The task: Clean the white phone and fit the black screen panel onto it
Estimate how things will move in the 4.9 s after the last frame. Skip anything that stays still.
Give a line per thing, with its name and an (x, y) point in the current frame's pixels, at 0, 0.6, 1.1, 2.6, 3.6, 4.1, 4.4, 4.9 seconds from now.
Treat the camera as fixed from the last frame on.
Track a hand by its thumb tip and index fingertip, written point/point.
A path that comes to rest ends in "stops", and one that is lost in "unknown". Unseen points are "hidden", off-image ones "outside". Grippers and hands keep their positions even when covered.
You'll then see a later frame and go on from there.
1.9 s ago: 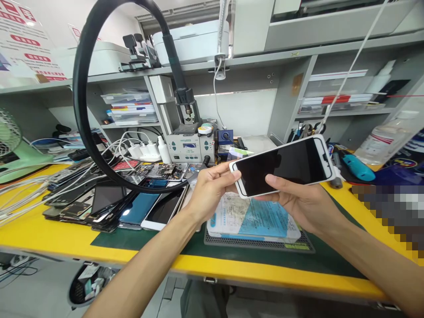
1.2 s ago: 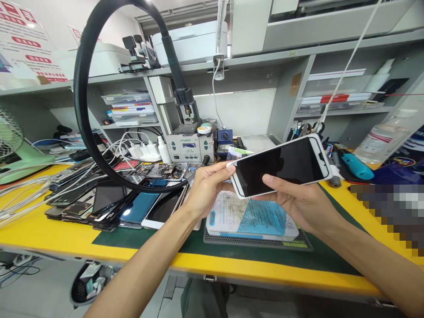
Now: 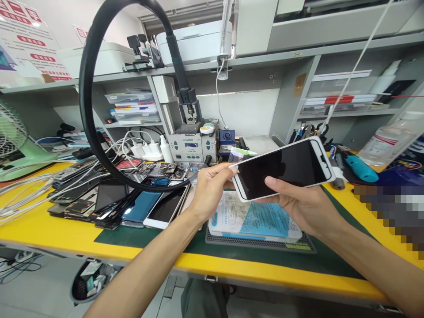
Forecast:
white phone with black screen panel: (283, 170) (284, 168) (284, 169) (286, 168) (286, 166) (287, 166) (288, 167) (276, 197)
left hand: (240, 169)/(247, 168) (245, 175)/(250, 165) (243, 170)/(249, 166) (248, 172)/(254, 160) (259, 197)/(251, 164) (254, 184)/(253, 162) (245, 173)/(252, 166) (261, 194)/(261, 173)
right hand: (266, 177)/(263, 154) (270, 174)/(265, 152) (268, 176)/(263, 151) (271, 172)/(269, 147) (273, 171)/(270, 157) (273, 171)/(272, 147) (275, 172)/(268, 153) (273, 205)/(257, 174)

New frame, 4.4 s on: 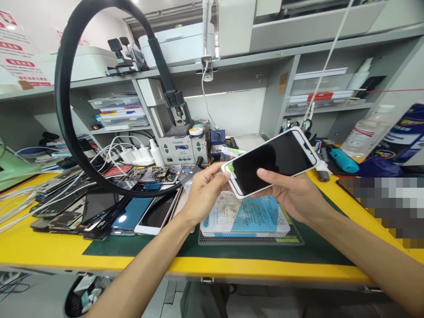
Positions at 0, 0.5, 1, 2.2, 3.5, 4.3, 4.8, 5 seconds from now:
white phone with black screen panel: (271, 164) (261, 194) (258, 214) (255, 223) (252, 225) (256, 220) stops
left hand: (231, 172)/(238, 165) (246, 192)/(246, 172) (245, 187)/(242, 183) (244, 182)/(222, 194) (258, 183)/(226, 194) (236, 172)/(234, 192) (232, 168)/(226, 191) (234, 170)/(226, 191)
right hand: (258, 170)/(253, 151) (258, 202)/(242, 173) (261, 225)/(244, 212) (254, 232)/(245, 219) (250, 235)/(258, 230) (258, 232)/(228, 206) (259, 234)/(232, 208) (259, 234)/(231, 208)

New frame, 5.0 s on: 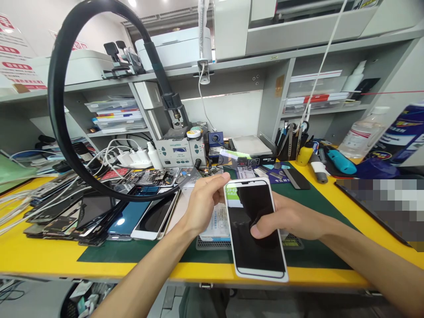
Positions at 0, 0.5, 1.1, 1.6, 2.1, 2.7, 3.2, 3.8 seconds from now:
white phone with black screen panel: (255, 225) (252, 223) (249, 216) (247, 208) (247, 191) (244, 185) (245, 178) (244, 190)
left hand: (232, 174)/(223, 195) (231, 168)/(234, 186) (227, 165)/(236, 177) (220, 162)/(230, 183) (236, 174)/(237, 181) (230, 169)/(235, 177) (218, 166)/(229, 172) (217, 169)/(225, 179)
right hand: (257, 239)/(229, 211) (247, 229)/(229, 210) (243, 213)/(234, 218) (242, 209)/(249, 227) (244, 186)/(252, 208) (249, 173)/(246, 197) (252, 170)/(251, 180) (248, 173)/(247, 177)

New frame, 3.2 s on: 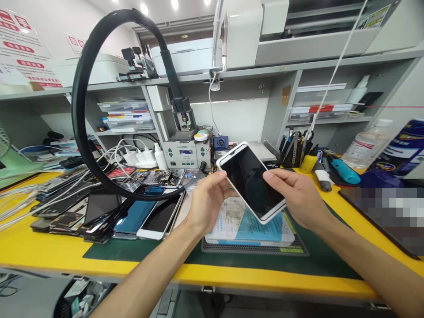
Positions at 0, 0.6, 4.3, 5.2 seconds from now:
white phone with black screen panel: (252, 182) (252, 194) (245, 215) (245, 215)
small white cleaning wipe: hidden hidden (273, 175) (261, 173)
left hand: (228, 170)/(239, 176) (225, 173)/(233, 182) unknown
right hand: (261, 175)/(258, 185) (256, 178)/(253, 181) (273, 162)/(264, 164) (268, 167)/(257, 170)

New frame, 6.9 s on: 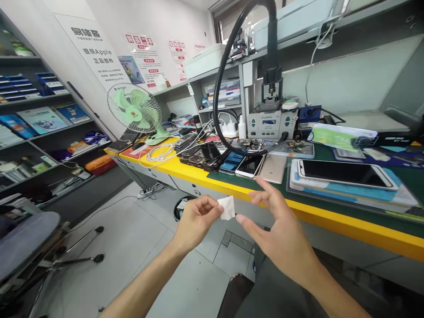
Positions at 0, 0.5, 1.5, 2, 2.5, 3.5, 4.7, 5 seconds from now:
small white cleaning wipe: (227, 208) (228, 207) (214, 219) (232, 223) (232, 237) (259, 239) (290, 228) (294, 226)
left hand: (229, 208)/(221, 214) (229, 211)/(219, 217) (219, 224)/(210, 225) (220, 228)/(208, 231) (231, 232)/(223, 237) (257, 241)/(256, 228) (289, 225)/(294, 222) (294, 223)/(294, 224)
right hand: (243, 214)/(254, 177) (243, 227)/(248, 184) (231, 251)/(231, 218) (218, 252)/(235, 203) (247, 234)/(231, 249) (266, 226)/(252, 217) (292, 229)/(286, 231) (298, 228)/(294, 231)

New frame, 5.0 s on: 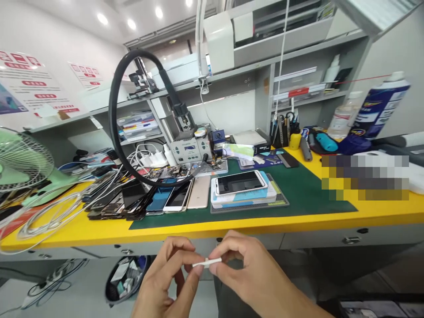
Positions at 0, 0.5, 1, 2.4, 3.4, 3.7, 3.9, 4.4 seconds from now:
small white cleaning wipe: (207, 262) (250, 190) (261, 158) (240, 173) (218, 180) (220, 181) (225, 179) (254, 172)
left hand: (203, 261)/(206, 259) (248, 200)/(243, 203) (234, 171)/(233, 172) (219, 193)/(220, 171) stops
right hand: (210, 262)/(209, 266) (252, 188)/(244, 197) (255, 156)/(262, 163) (248, 174)/(247, 175) (224, 181)/(227, 185) (223, 179)/(226, 185) (233, 180)/(231, 184) (256, 170)/(260, 176)

